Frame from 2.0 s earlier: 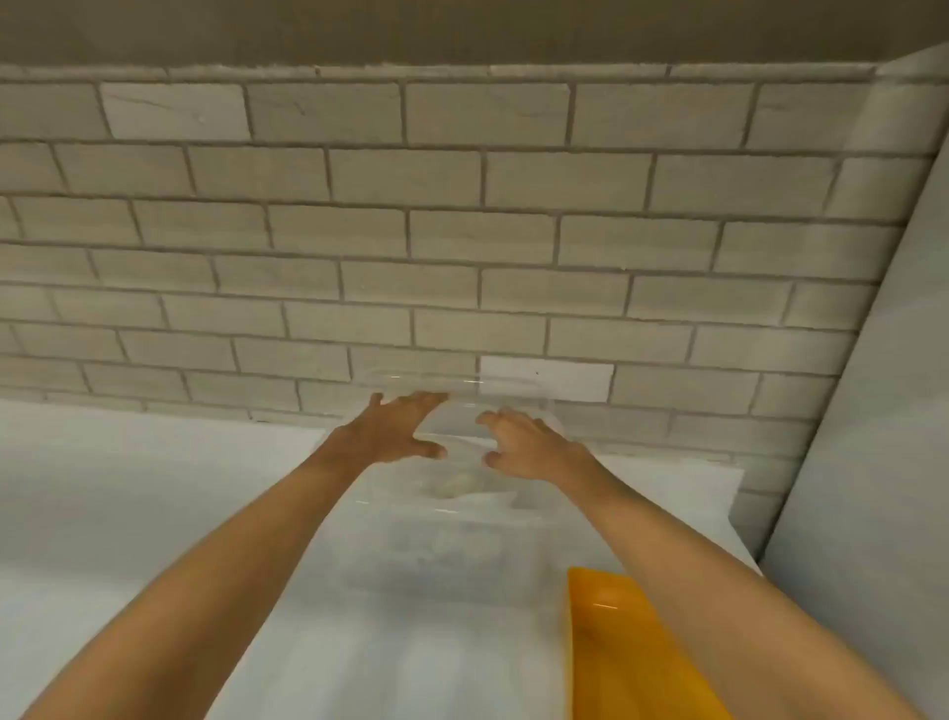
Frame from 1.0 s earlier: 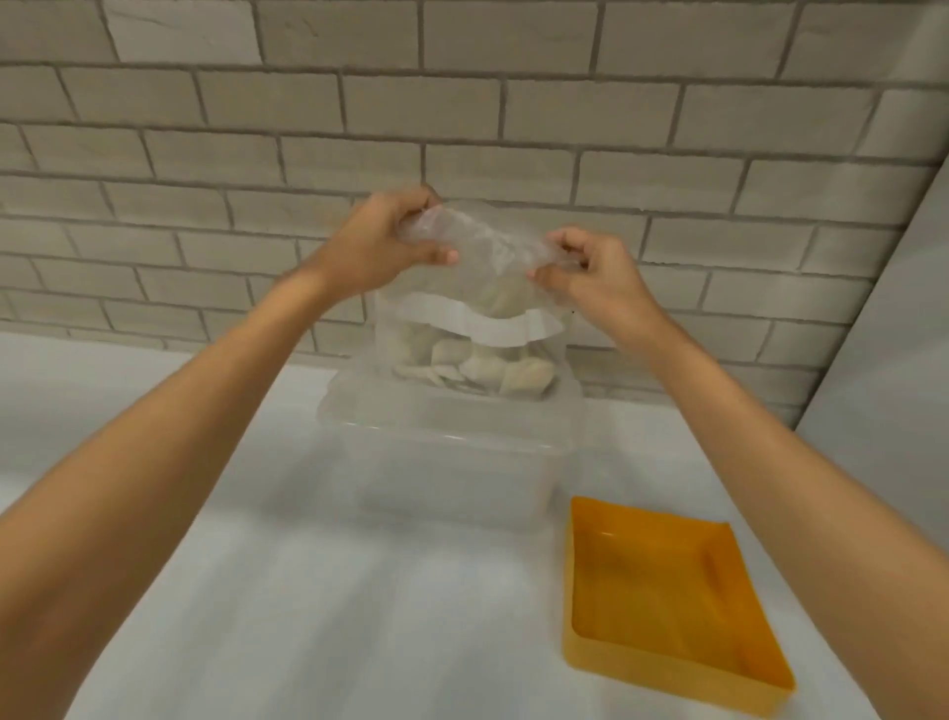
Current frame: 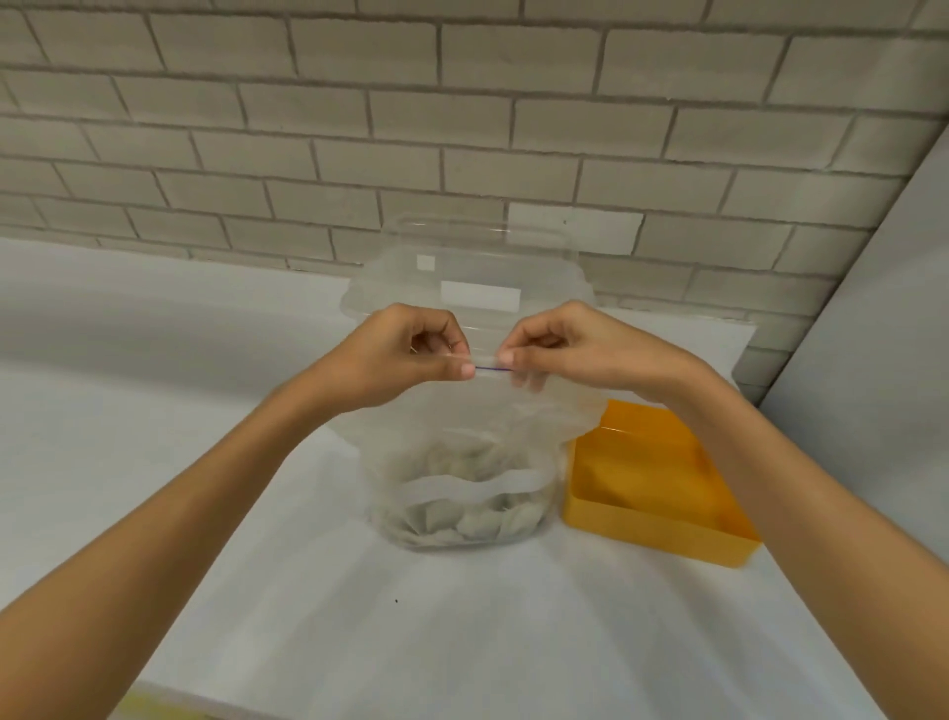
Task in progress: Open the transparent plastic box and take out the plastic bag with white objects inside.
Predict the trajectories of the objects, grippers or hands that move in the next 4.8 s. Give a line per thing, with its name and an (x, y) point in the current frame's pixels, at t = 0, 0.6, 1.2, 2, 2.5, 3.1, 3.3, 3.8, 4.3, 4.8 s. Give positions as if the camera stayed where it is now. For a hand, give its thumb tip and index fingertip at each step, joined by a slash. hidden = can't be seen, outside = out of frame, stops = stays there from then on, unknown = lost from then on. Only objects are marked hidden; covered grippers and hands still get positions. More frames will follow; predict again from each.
clear zip bag of tea bags: (467, 460) (465, 468) (466, 467) (469, 462) (444, 437) (414, 457) (414, 451) (409, 482) (423, 473) (439, 491)
left hand: (480, 372)/(464, 369) (488, 377)/(492, 363) (491, 363)/(463, 375) (479, 395)/(479, 409) (450, 407)/(443, 437) (386, 371)/(440, 321) (346, 418)/(398, 336) (374, 407)/(398, 407) (367, 444)/(401, 395) (382, 498)/(405, 438)
right hand: (499, 357)/(496, 368) (507, 378)/(499, 393) (509, 377)/(506, 391) (480, 401)/(487, 409) (493, 314)/(485, 322) (516, 409)/(483, 369) (539, 439)/(496, 369) (472, 439)/(482, 429) (499, 471)/(493, 417) (507, 479)/(497, 440)

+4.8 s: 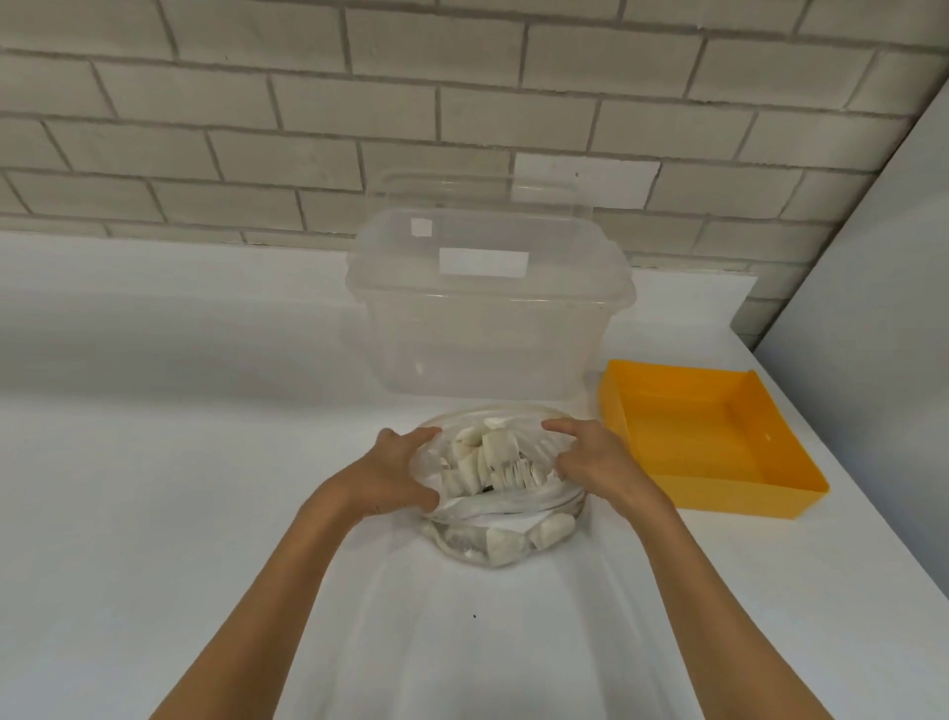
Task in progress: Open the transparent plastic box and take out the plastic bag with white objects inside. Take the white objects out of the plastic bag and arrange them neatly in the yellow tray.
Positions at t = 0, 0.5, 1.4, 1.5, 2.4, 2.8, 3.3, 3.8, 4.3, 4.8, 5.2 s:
white tea bag: hidden hidden (487, 377) (481, 376) (602, 336) (685, 364) (631, 389) (623, 386) (619, 384) hidden hidden
white tea bag: hidden hidden hidden hidden (669, 323) (731, 353) (707, 379) (638, 389) (620, 389) stops
left hand: (436, 503)/(442, 431) (482, 414)/(487, 390) (492, 353)/(497, 348) (485, 356)/(489, 351) (608, 311)/(611, 308) (686, 341)/(691, 339) (628, 366)/(629, 370) (623, 354)/(620, 360) (611, 353)/(616, 349) (619, 362)/(619, 340) (621, 398)/(611, 385)
right hand: (564, 462)/(541, 420) (478, 458)/(504, 442) (545, 402)/(535, 395) (540, 399)/(524, 391) (679, 304)/(670, 273) (765, 351)/(752, 343) (721, 353)/(711, 353) (652, 377)/(642, 370) (633, 366)/(632, 366) (638, 374)/(640, 350) (656, 366)/(650, 360)

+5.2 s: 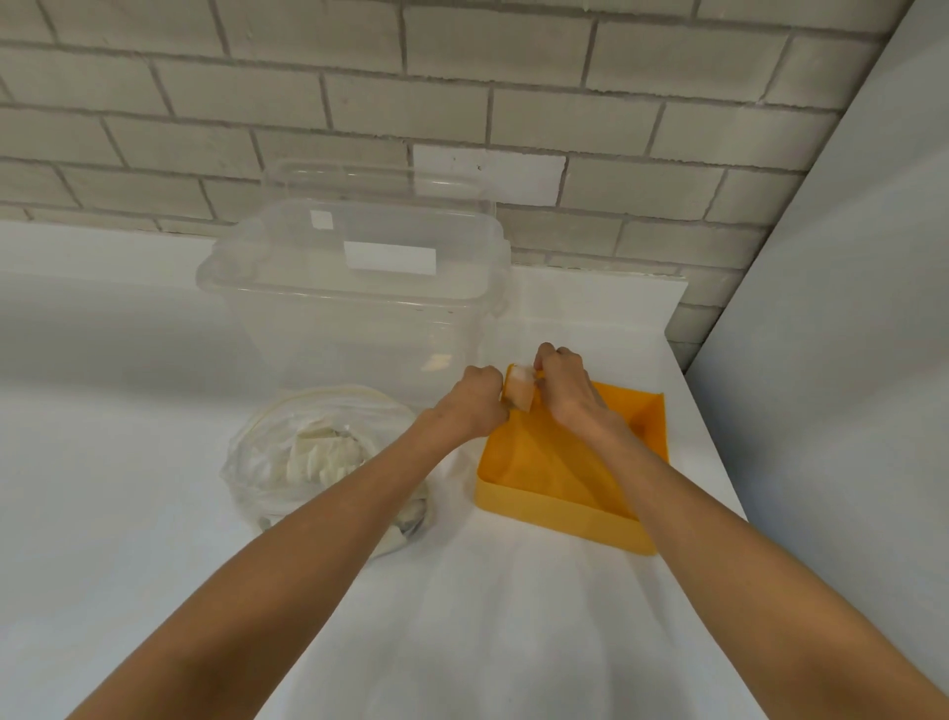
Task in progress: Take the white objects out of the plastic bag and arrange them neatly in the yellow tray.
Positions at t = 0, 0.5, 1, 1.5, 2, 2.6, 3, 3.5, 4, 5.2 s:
white tea bag: hidden hidden hidden (301, 395) (306, 385) (477, 362) (528, 407) (507, 392) (496, 396) hidden
white tea bag: hidden hidden hidden (311, 387) (299, 374) (416, 375) (457, 391) (450, 395) (480, 383) (512, 399)
left hand: (497, 406)/(495, 391) (502, 395)/(492, 382) (303, 427)/(313, 433) (295, 394)/(311, 394) (299, 381)/(304, 385) (405, 359)/(409, 379) (446, 375)/(455, 395) (439, 376)/(446, 396) (467, 382)/(475, 386) (500, 426)/(482, 406)
right hand: (542, 374)/(540, 367) (538, 368)/(533, 359) (350, 427)/(320, 435) (334, 381)/(333, 377) (344, 370)/(339, 354) (500, 337)/(495, 336) (546, 394)/(530, 393) (524, 378)/(514, 379) (501, 380)/(484, 347) (525, 389)/(521, 385)

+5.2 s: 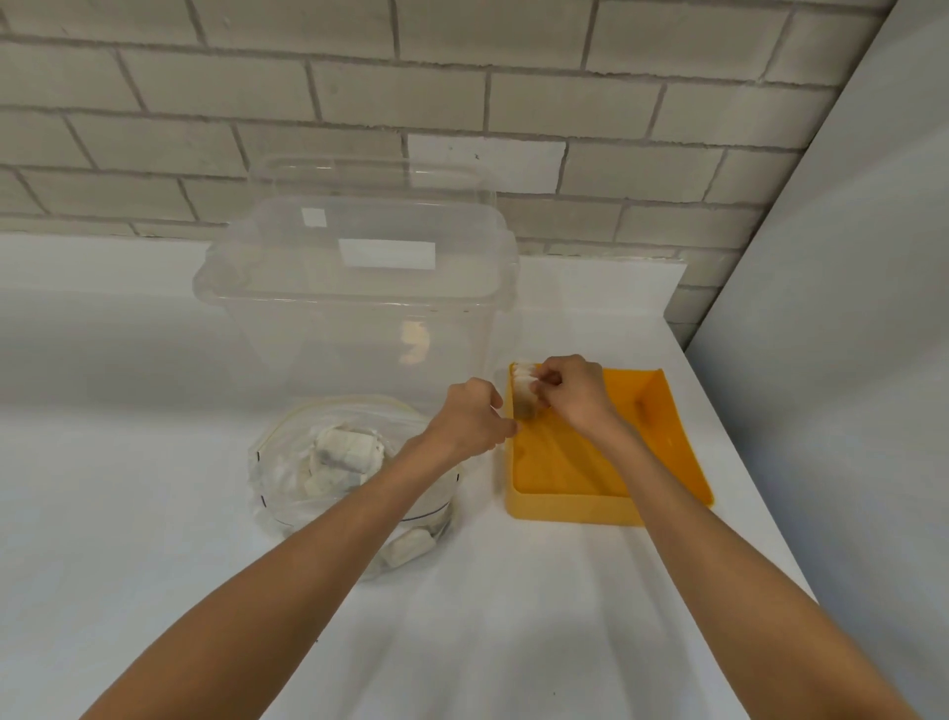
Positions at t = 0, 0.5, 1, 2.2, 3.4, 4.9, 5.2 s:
white tea bag: hidden hidden hidden (337, 415) (463, 383) (533, 406) (529, 410)
left hand: (519, 423)/(497, 403) (516, 417)/(513, 398) (351, 427)/(367, 420) (328, 398)/(326, 400) (462, 357)/(470, 354) (529, 383)/(533, 382) (520, 375)/(525, 378)
right hand: (538, 382)/(534, 378) (542, 377)/(545, 364) (409, 409)/(399, 411) (338, 442)/(354, 429) (551, 368)/(540, 357) (581, 395)/(567, 386) (582, 401)/(562, 392)

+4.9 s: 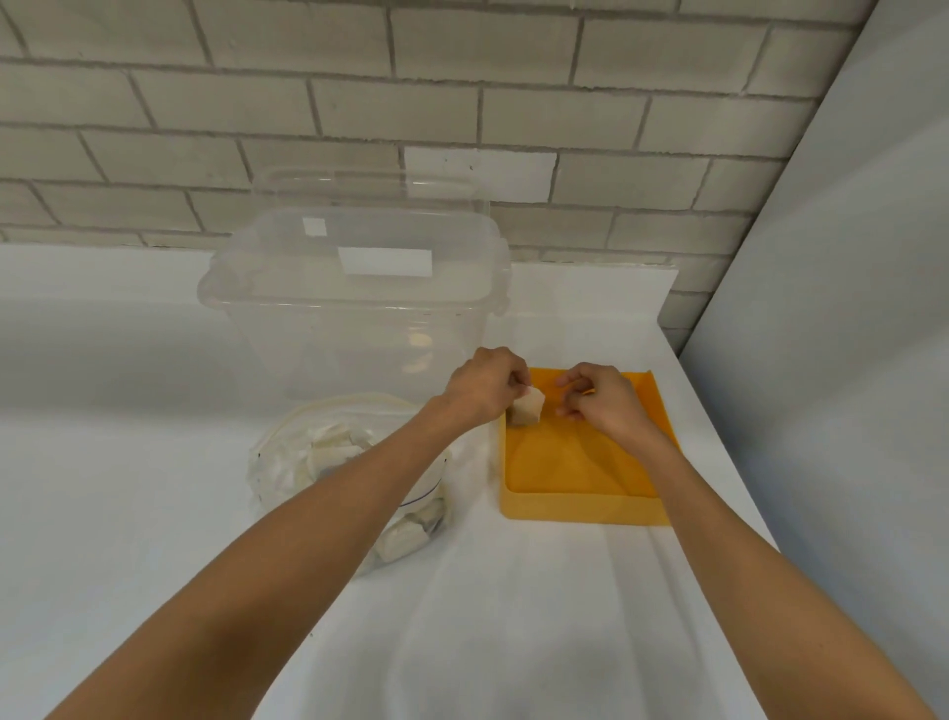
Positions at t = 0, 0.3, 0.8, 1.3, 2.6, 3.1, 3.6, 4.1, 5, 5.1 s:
white tea bag: hidden hidden hidden hidden (309, 430) (274, 425) (265, 427) (314, 415) (522, 400) (516, 393)
white tea bag: hidden hidden hidden hidden hidden hidden (326, 447) (367, 399) (554, 369) (555, 376)
left hand: (521, 384)/(525, 384) (513, 377)/(518, 380) (509, 389)/(515, 360) (383, 418)/(390, 419) (303, 404)/(307, 396) (279, 403)/(284, 389) (264, 406)/(269, 397) (344, 408)/(349, 390) (538, 377)/(536, 368) (525, 370)/(530, 364)
right hand: (573, 397)/(559, 388) (573, 403)/(554, 394) (570, 401)/(556, 393) (426, 405)/(403, 402) (318, 429)/(320, 403) (353, 425)/(331, 418) (342, 427)/(326, 431) (378, 385)/(372, 363) (561, 358)/(557, 351) (565, 369)/(559, 364)

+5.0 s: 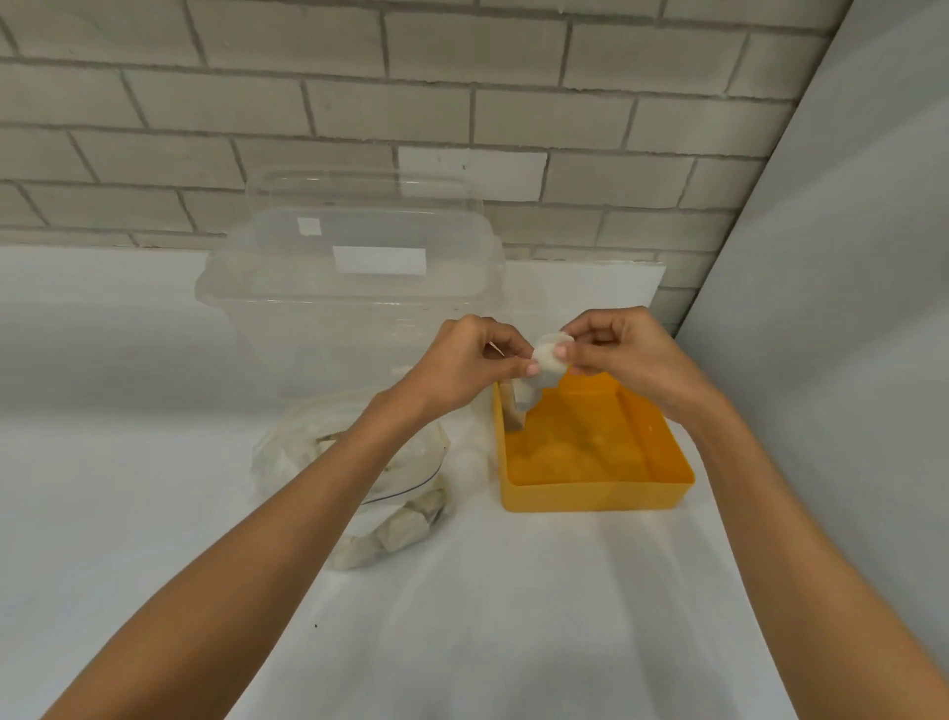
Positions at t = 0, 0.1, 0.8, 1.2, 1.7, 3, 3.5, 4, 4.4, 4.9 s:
white tea bag: (520, 390) (513, 384) (499, 386) (538, 400) (519, 423) (513, 415) (513, 415) (513, 415) (513, 415) hidden
white tea bag: (550, 359) (552, 367) (515, 415) (515, 416) hidden hidden hidden hidden hidden hidden
white tea bag: hidden hidden hidden hidden hidden hidden hidden (362, 456) (355, 450) (379, 402)
left hand: (535, 367)/(533, 359) (522, 362)/(527, 356) (491, 370)/(507, 363) (545, 378)/(546, 376) (512, 388)/(522, 388) (339, 449)/(362, 447) (354, 536)/(340, 420) (374, 456)/(362, 438) (362, 448)/(357, 433) (384, 422)/(384, 413)
right hand: (557, 349)/(553, 342) (560, 360)/(554, 355) (525, 403)/(526, 396) (547, 411)/(545, 397) (533, 428)/(536, 432) (383, 451)/(364, 451) (392, 512)/(377, 410) (391, 492)/(380, 432) (396, 443)/(391, 421) (404, 368)/(394, 371)

